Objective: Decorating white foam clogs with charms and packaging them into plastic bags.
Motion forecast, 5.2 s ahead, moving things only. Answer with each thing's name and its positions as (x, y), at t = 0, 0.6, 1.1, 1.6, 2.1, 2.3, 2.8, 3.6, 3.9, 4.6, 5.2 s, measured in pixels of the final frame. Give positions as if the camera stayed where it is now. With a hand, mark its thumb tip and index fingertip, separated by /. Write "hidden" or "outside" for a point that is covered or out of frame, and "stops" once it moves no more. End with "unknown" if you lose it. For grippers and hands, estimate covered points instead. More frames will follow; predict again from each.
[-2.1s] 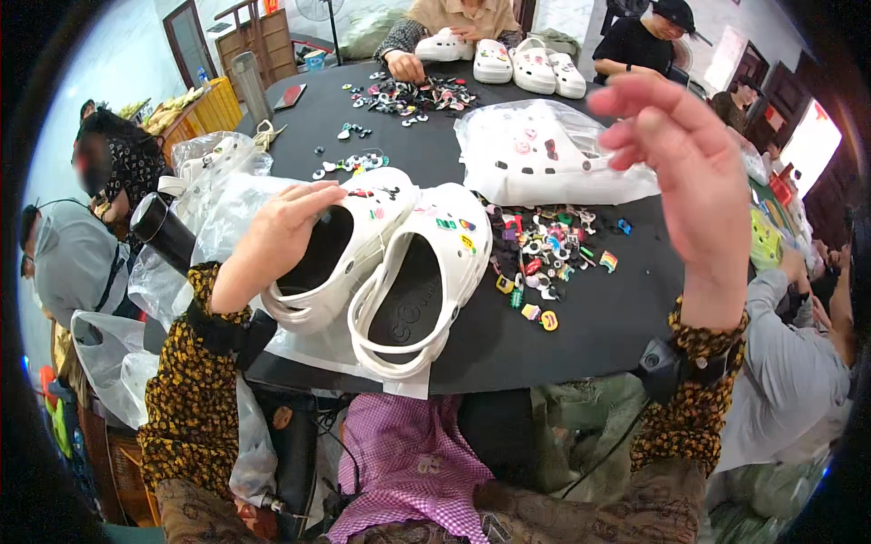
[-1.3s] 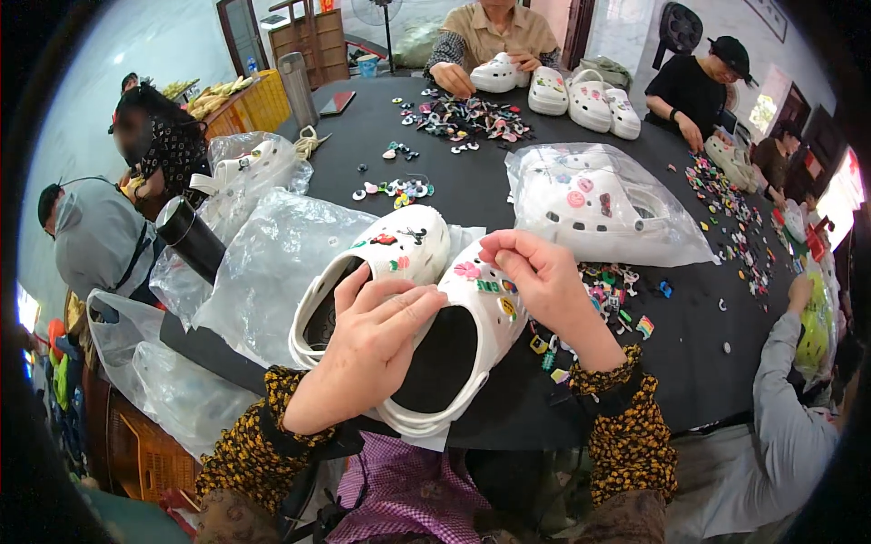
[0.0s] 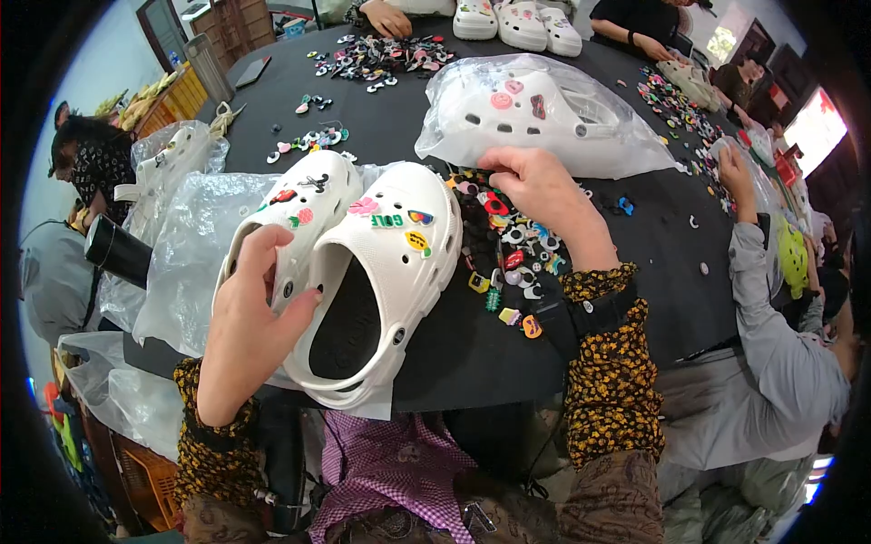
white clog with GOLF and pink flower charms: (380, 277) (348, 264) (329, 259) (340, 260) stops
white clog with avocado and red charms: (293, 228) (278, 200) (288, 200) stops
purple popsicle charm: hidden hidden hidden (419, 195) (334, 262) (320, 281) (317, 286) (314, 281) (316, 278) (323, 269) (329, 268)
left hand: (310, 297)/(286, 240) (277, 258)/(283, 237) (248, 258)/(248, 211) (334, 265)/(344, 258) (339, 254)/(338, 265) (339, 252)/(334, 268) (340, 249)/(337, 262) (345, 245)/(343, 259) (341, 248)/(340, 264) (344, 265)/(337, 272) (343, 265)/(336, 276)
right hand: (499, 175)/(486, 160) (484, 213)/(473, 201) (488, 198)/(490, 193) (453, 184)/(446, 177) (402, 246)/(403, 235) (389, 270)/(385, 261) (380, 281)/(376, 271) (379, 280)/(374, 260) (390, 272)/(381, 258) (386, 306)/(367, 265) (385, 305)/(366, 266)

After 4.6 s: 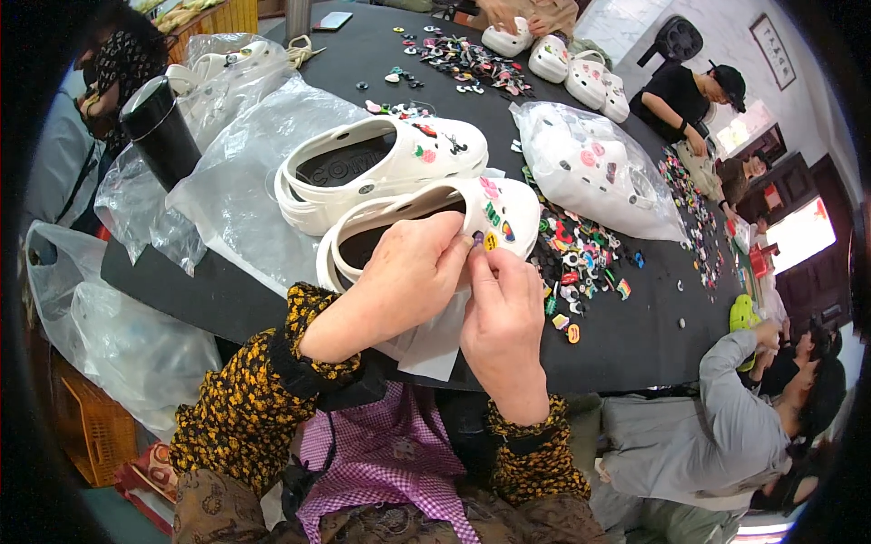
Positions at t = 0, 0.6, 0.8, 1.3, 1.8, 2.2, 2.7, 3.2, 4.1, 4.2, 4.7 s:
white clog with GOLF and pink flower charms: (435, 237) (437, 233) (441, 231) (428, 260) (439, 295) stops
white clog with avocado and red charms: (381, 165) (381, 165) (381, 165) (381, 165) (386, 156) (398, 167) (427, 190) stops
purple popsicle charm: (478, 239) (481, 240) (487, 244) (457, 312) stops
small pinkish charm: hidden hidden hidden hidden hidden (578, 220) (527, 182) (560, 208) hidden hidden hidden
left hand: (462, 242)/(447, 246) (461, 242)/(446, 249) (457, 234)/(438, 243) (416, 238)/(389, 248) (406, 172)/(381, 148) (408, 188)/(396, 195) (439, 218)/(419, 226) (433, 217)/(419, 222) stops
right hand: (478, 290)/(479, 248) (477, 289)/(477, 249) (481, 294)/(480, 252) (619, 234)/(611, 221) (552, 230)/(552, 220) (584, 222)/(578, 214) (538, 183)/(534, 177) (568, 197)/(566, 193) (575, 255)/(573, 248) (580, 251)/(576, 246) (585, 243)/(580, 246)

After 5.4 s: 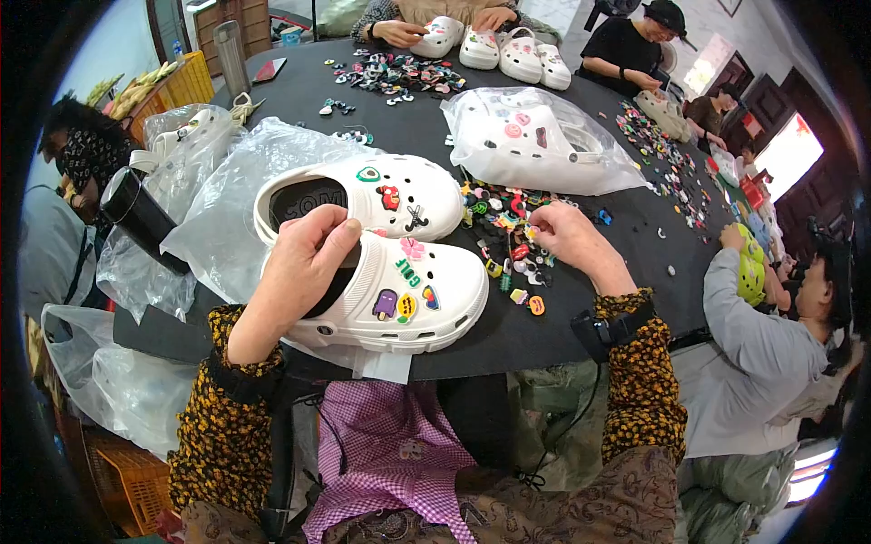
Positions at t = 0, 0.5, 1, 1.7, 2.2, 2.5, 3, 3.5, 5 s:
white clog with avocado and red charms: (359, 203) (355, 203) (355, 203) (356, 204) (356, 204) (355, 205) (353, 204) (353, 204) (339, 207)
small blue and dark charm: hidden hidden hidden hidden hidden hidden (538, 258) (556, 242) (413, 187)
left hand: (350, 227)/(347, 233) (352, 225)/(348, 230) (356, 227)/(351, 232) (356, 228)/(352, 232) (355, 229)/(351, 232) (357, 228)/(351, 232) (352, 226)/(348, 231) (351, 225)/(348, 230) (364, 240)/(361, 235)
right hand: (537, 233)/(535, 222) (537, 237)/(536, 223) (544, 227)/(539, 221) (549, 213)/(543, 206) (543, 209)/(541, 206) (544, 218)/(542, 211) (546, 257)/(547, 246) (558, 232)/(554, 228) (425, 187)/(423, 181)

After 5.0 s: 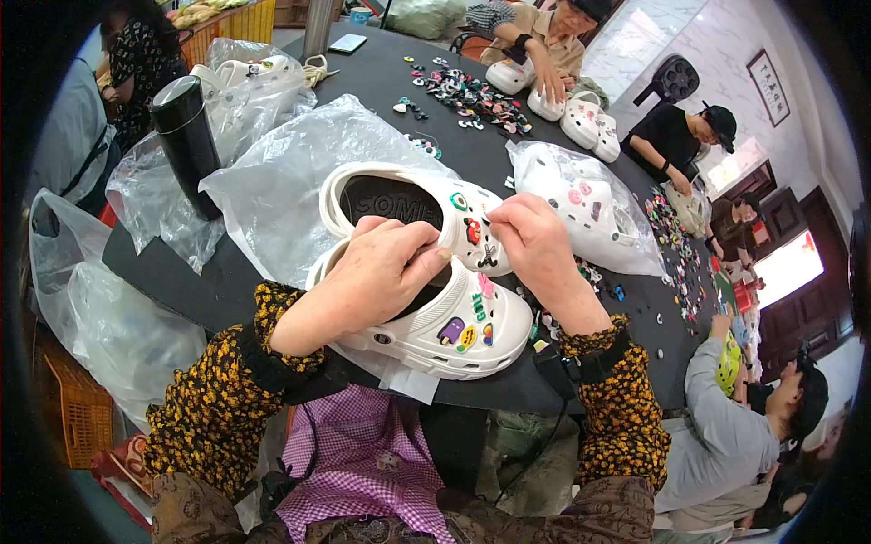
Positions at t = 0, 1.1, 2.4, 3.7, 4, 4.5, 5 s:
white clog with GOLF and pink flower charms: (429, 316) (429, 316) (421, 321) (561, 371) (560, 369) (530, 335) (611, 414)
white clog with avocado and red charms: (419, 218) (419, 218) (415, 205) (567, 283) (567, 281) (535, 232) (597, 298)
translucent white plastic bag: (293, 190) (293, 190) (293, 190) (354, 230) (358, 213) (319, 30) (386, 91)
small blue and dark charm: (486, 222) (473, 225) (451, 188) hidden hidden hidden hidden
left hand: (437, 258)/(429, 251) (438, 262)/(429, 253) (347, 230)/(363, 195) (275, 249)/(285, 273) (295, 178)/(311, 175) (295, 7)/outside unknown
right hand: (496, 225)/(496, 219) (497, 246)/(478, 230) (429, 261)/(420, 219) (586, 315)/(579, 306) (578, 312)/(573, 301) (528, 265)/(530, 259) (650, 170)/(617, 136)

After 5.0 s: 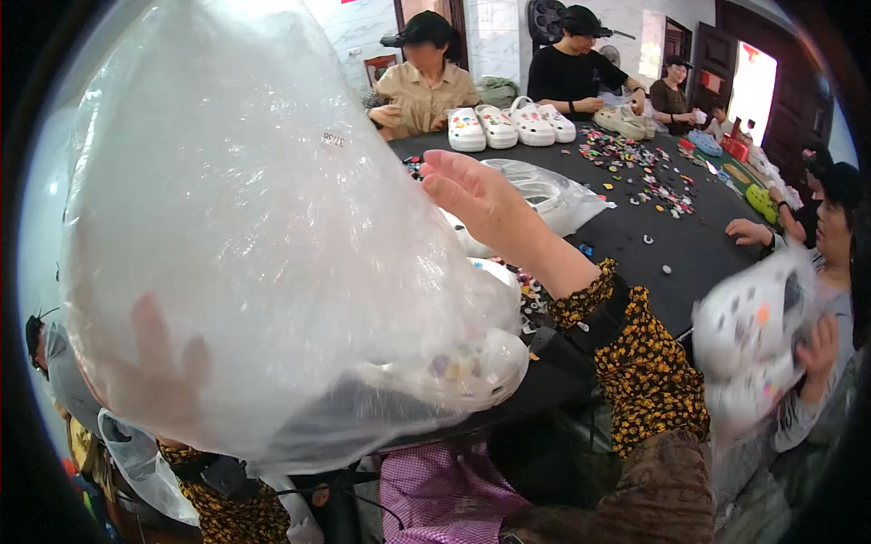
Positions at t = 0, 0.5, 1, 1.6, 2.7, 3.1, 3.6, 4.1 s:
translucent white plastic bag: (279, 245) (408, 315) (397, 277) (409, 299) (403, 293) (425, 300) (418, 327) (424, 311)
left hand: (127, 355)/(110, 302) (227, 285)/(239, 259) (285, 296)/(288, 273) (288, 275)/(317, 274) (316, 289)/(322, 278) (318, 304)/(326, 291) (303, 305)/(305, 296) (333, 324)/(340, 298)
right hand: (425, 173)/(425, 155) (491, 209)/(472, 196) (498, 238)/(472, 207) (523, 230)/(505, 232) (533, 257)/(502, 230) (522, 271)/(510, 245) (536, 277)/(529, 261) (556, 271)/(540, 274)

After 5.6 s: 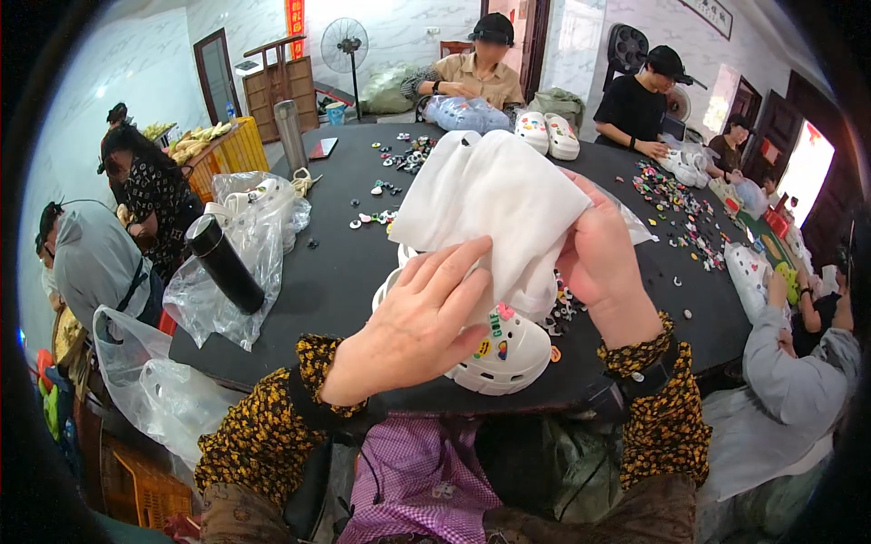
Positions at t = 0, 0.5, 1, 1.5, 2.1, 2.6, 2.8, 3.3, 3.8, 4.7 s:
translucent white plastic bag: (493, 211) (475, 203) (459, 210) (470, 248) (441, 259) (431, 279) (438, 269) (444, 228) (439, 244) (425, 296)
left hand: (473, 331)/(490, 274) (469, 256)/(461, 227) (424, 240)/(446, 224) (443, 262)/(459, 251) (404, 302)/(460, 289) (397, 293)/(442, 274) (396, 273)/(425, 240) (404, 248)/(427, 205) (435, 296)/(443, 234) (404, 301)/(425, 278)
right hand: (556, 204)/(537, 167) (464, 290)/(459, 222) (482, 240)/(483, 209) (483, 249)/(482, 224) (449, 244)/(443, 228) (447, 215)/(426, 236) (460, 218)/(436, 235) (465, 243)/(446, 222) (464, 252)/(453, 230) (502, 301)/(500, 268)

